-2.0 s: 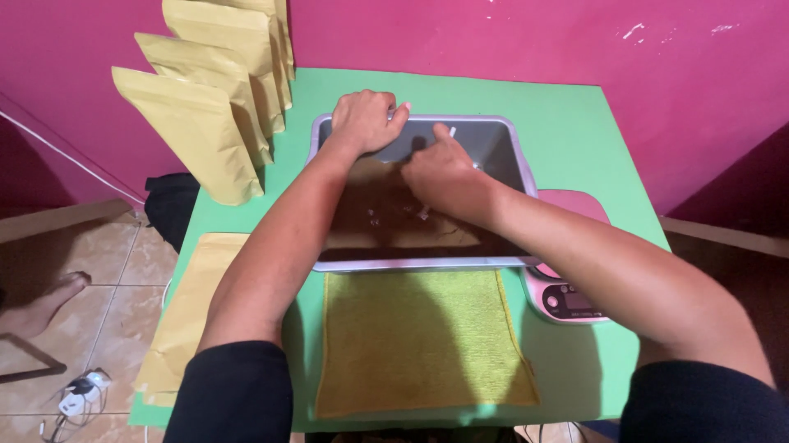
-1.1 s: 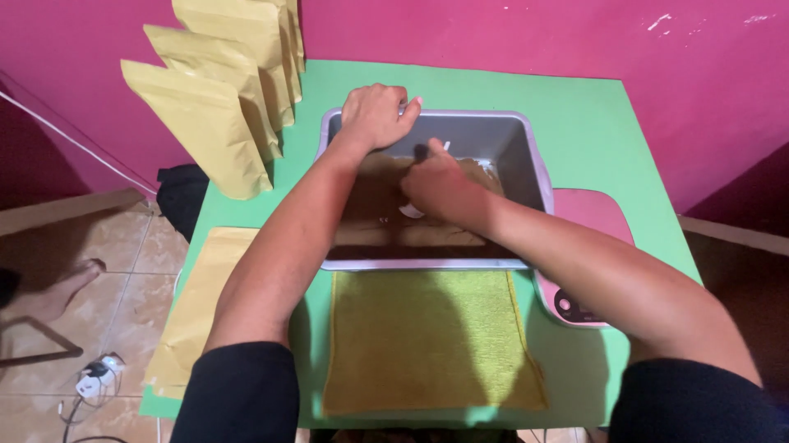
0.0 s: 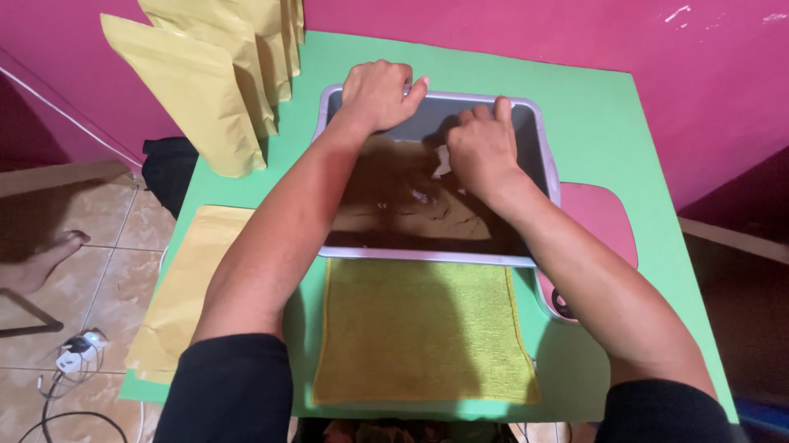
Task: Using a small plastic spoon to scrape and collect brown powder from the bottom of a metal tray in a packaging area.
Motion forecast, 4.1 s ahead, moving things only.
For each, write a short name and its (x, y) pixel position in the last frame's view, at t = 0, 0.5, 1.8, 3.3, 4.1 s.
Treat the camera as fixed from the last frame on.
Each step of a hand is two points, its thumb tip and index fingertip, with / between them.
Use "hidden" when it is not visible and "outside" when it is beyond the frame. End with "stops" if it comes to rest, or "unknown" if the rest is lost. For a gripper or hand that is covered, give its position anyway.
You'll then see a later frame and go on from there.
small white plastic spoon: (457, 151) (448, 159) (442, 159) (450, 173) (460, 161)
right hand: (458, 149)/(464, 155) (445, 147)/(449, 150) (443, 149)/(443, 155) (449, 167)/(461, 178) (442, 165)/(468, 166)

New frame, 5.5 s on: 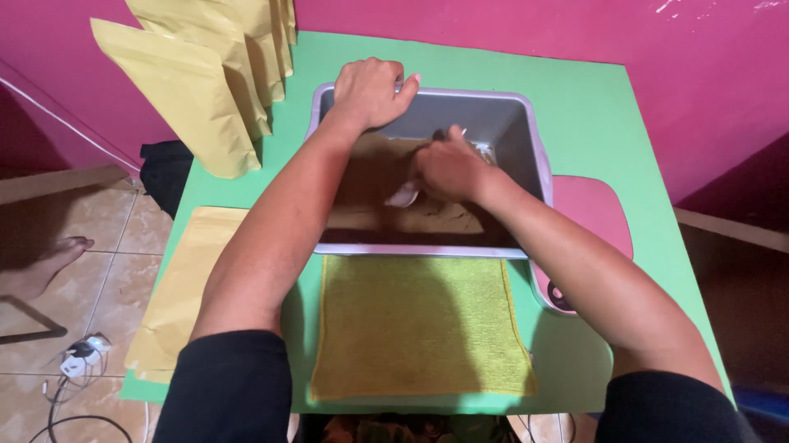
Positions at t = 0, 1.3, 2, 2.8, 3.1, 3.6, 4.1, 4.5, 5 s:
small white plastic spoon: (417, 181) (437, 162) (455, 134) (435, 144) (432, 136) (416, 130) (413, 137) (407, 150) (417, 150)
left hand: (415, 76)/(389, 94) (411, 78)/(387, 95) (410, 77)/(386, 95) (396, 57)/(382, 79) (398, 69)/(390, 82) stops
right hand: (419, 174)/(431, 190) (434, 159)/(442, 161) (453, 124)/(466, 137) (443, 139)/(433, 148) (445, 138)/(441, 145) (428, 147)/(428, 150) (434, 140)/(413, 144) (428, 153)/(415, 162) (434, 162)/(430, 170)

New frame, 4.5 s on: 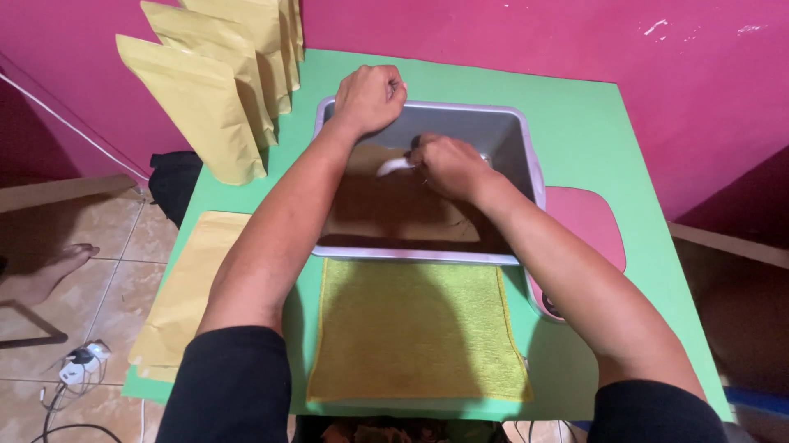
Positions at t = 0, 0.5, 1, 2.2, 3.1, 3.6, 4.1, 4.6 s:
small white plastic spoon: (407, 162) (417, 163) (438, 166) (460, 202) (421, 156) (452, 153) (426, 140) (448, 180)
left hand: (399, 86)/(396, 94) (400, 87)/(396, 96) (398, 89)/(396, 97) (416, 93)/(399, 107) (405, 75)/(390, 95) stops
right hand: (427, 165)/(414, 175) (432, 175)/(428, 183) (441, 182)/(432, 169) (482, 200)/(479, 215) (418, 164)/(392, 166) (465, 148)/(455, 150) (444, 134)/(440, 143) (449, 183)/(421, 168)

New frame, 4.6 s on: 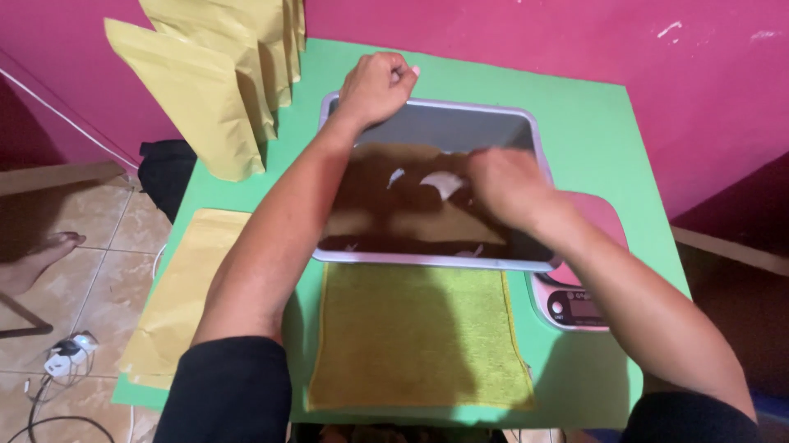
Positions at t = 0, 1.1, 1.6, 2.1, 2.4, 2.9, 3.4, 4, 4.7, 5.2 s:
small white plastic spoon: (459, 182) (447, 182) (406, 151) (368, 159) (411, 145) (492, 157) (483, 154) (469, 147) (448, 182) (488, 196)
left hand: (414, 69)/(405, 88) (413, 70)/(402, 90) (411, 52)/(403, 83) (386, 28)/(401, 62) (391, 30)/(401, 67) (394, 36)/(401, 73) (397, 40)/(401, 78) (400, 45)/(399, 81) (404, 48)/(399, 83) (413, 66)/(401, 91)
right hand: (459, 185)/(430, 169) (462, 188)/(450, 184) (416, 148)/(421, 158) (388, 160)/(378, 165) (427, 147)/(428, 150) (513, 148)/(505, 157) (504, 146)/(496, 146) (493, 140)/(484, 143) (458, 187)/(436, 173) (512, 190)/(514, 198)

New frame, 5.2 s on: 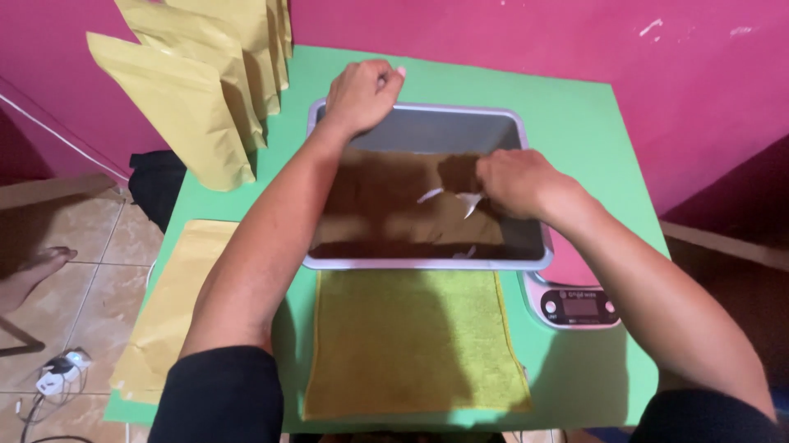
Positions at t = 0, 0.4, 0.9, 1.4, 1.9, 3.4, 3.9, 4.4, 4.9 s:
small white plastic spoon: (478, 197) (458, 211) (416, 219) (469, 177) (438, 210) (401, 192) (430, 193) (433, 197) (406, 172)
left hand: (399, 70)/(389, 95) (397, 70)/(384, 94) (393, 58)/(374, 88) (396, 55)/(374, 86) (398, 60)/(393, 88) stops
right hand: (502, 190)/(504, 198) (476, 202)/(469, 212) (425, 206)/(421, 218) (489, 165)/(492, 178) (444, 205)/(440, 215) (418, 170)/(400, 190) (447, 175)/(434, 196) (453, 177)/(440, 197) (434, 160)/(433, 174)

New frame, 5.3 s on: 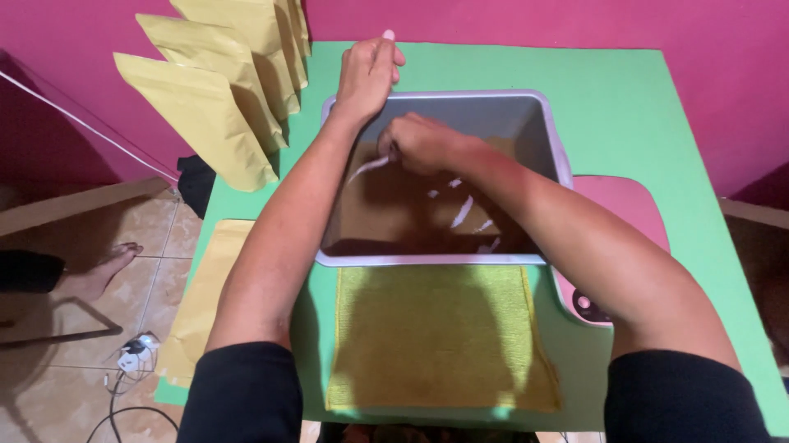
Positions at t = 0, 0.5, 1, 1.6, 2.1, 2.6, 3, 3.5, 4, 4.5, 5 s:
small white plastic spoon: (376, 164) (411, 214) (412, 189) (448, 162) (479, 198) (500, 157) (498, 154) (487, 176) (475, 202) (504, 148) (437, 153)
left hand: (388, 33)/(404, 68) (391, 34)/(406, 71) (394, 35)/(405, 72) (394, 37)/(404, 74) (396, 38)/(404, 75) (391, 40)/(401, 77) (393, 44)/(401, 80) (407, 54)/(401, 88) (405, 52)/(400, 85) (403, 51)/(401, 84) (400, 46)/(402, 83)
right hand: (413, 153)/(393, 169) (426, 200)/(420, 213) (437, 184)/(420, 187) (452, 153)/(430, 156) (508, 181)/(519, 200) (530, 136)/(520, 146) (527, 139)/(517, 160) (503, 164)/(512, 172) (505, 171)/(494, 187) (503, 143)/(527, 129) (431, 150)/(446, 138)

